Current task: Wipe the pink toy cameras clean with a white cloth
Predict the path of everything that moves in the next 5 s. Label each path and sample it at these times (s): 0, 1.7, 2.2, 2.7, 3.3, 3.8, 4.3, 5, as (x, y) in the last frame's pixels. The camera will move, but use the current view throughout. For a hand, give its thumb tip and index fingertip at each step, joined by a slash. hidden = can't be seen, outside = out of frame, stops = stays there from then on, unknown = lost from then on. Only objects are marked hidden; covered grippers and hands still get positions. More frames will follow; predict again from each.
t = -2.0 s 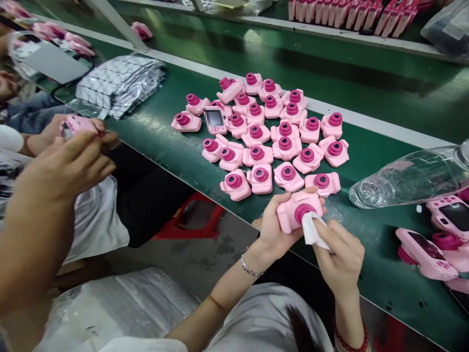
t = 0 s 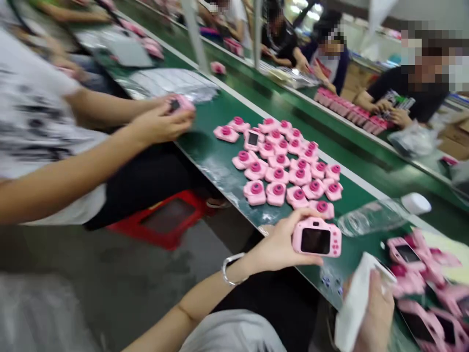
white cloth: (359, 298) hidden hidden (324, 237) (335, 244) (306, 243) (305, 219) (300, 210)
pink toy camera: (320, 209) (328, 220) (316, 219) (300, 218) (301, 216) (305, 210) (308, 208) hidden
left hand: (331, 273)/(321, 221) (329, 233)/(332, 219) unknown

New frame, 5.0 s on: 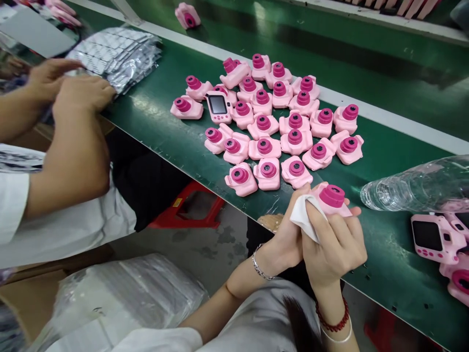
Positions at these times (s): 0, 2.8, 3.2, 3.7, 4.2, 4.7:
white cloth: (306, 215) (365, 240) (387, 243) (380, 252) (341, 234) (328, 235)
pink toy camera: hidden (327, 229) (329, 208) (331, 213) (330, 208) (324, 206)
right hand: (308, 216)/(302, 207) (348, 227)/(352, 237) (415, 218)/(385, 221) (391, 233)/(370, 231) (325, 228)/(324, 229) (314, 227)/(313, 234)

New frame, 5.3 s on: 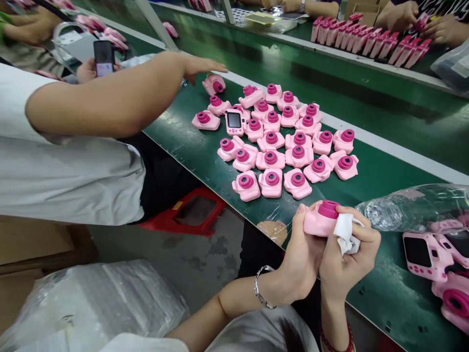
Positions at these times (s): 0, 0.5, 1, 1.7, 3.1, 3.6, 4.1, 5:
white cloth: (347, 234) (342, 247) (341, 239) (341, 236) (371, 262) (358, 267) (387, 268) (305, 230)
pink toy camera: (325, 219) (323, 219) (330, 215) (333, 211) (327, 224) (313, 231) (320, 234) (316, 213)
left hand: (303, 204)/(329, 201) (298, 200)/(349, 204) (300, 200)/(350, 201) (307, 197)/(356, 198) (307, 200)/(346, 210) (301, 209)/(329, 217) (325, 263)/(332, 216) (318, 192)/(325, 203)
right hand: (332, 222)/(340, 226) (329, 234)/(327, 232) (318, 233)/(326, 234) (319, 228)/(328, 233) (392, 235)/(372, 224) (352, 251)/(342, 258) (389, 221)/(379, 247) (308, 229)/(300, 223)

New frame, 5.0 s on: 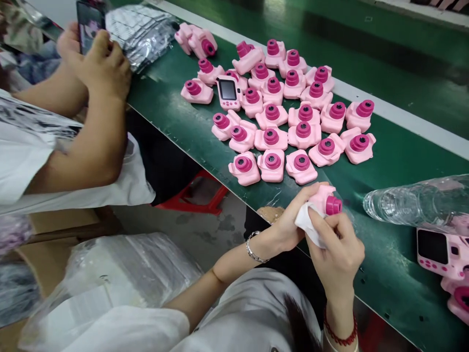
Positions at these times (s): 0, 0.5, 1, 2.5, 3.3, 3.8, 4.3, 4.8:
white cloth: (310, 223) (348, 239) hidden (397, 271) (387, 249) (364, 262) (381, 273) (376, 279)
pink toy camera: (323, 203) (316, 217) (315, 220) (345, 233) (344, 249) (344, 240) (347, 239) (352, 245)
left hand: (328, 179)/(334, 192) (318, 190)/(346, 198) (309, 190)/(341, 206) (349, 267)/(355, 211) (341, 280)/(341, 189) (346, 274)/(352, 209) (351, 281)/(355, 209) (353, 292)/(364, 213)
right hand: (313, 221)/(305, 215) (350, 233)/(342, 224) unknown

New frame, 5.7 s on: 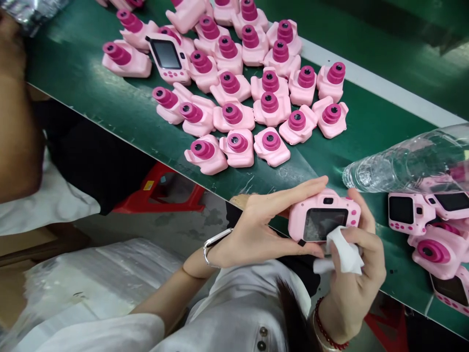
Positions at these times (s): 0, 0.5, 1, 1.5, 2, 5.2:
white cloth: (354, 259) (358, 265) (363, 258) (372, 259) (372, 230) hidden
pink toy camera: (324, 219) (321, 216) (330, 225) (339, 229) (348, 225) hidden
clear plastic bottle: (409, 162) (409, 162) (409, 162) (409, 162) (409, 162) (395, 62)
left hand: (328, 264)/(332, 179) (325, 264)/(331, 176) (327, 271)/(340, 189) (331, 276)/(355, 197) (350, 249)/(352, 194) (375, 118)/(407, 133)

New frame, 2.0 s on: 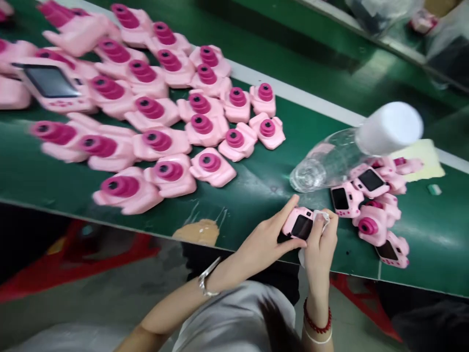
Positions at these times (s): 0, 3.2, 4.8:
white cloth: (321, 223) hidden (314, 209)
clear plastic bottle: (352, 149) (248, 101) (291, 106)
pink toy camera: (213, 167) hidden (209, 201)
left hand: (306, 246)/(299, 195) (280, 132)/(312, 139) (248, 208)/(240, 180)

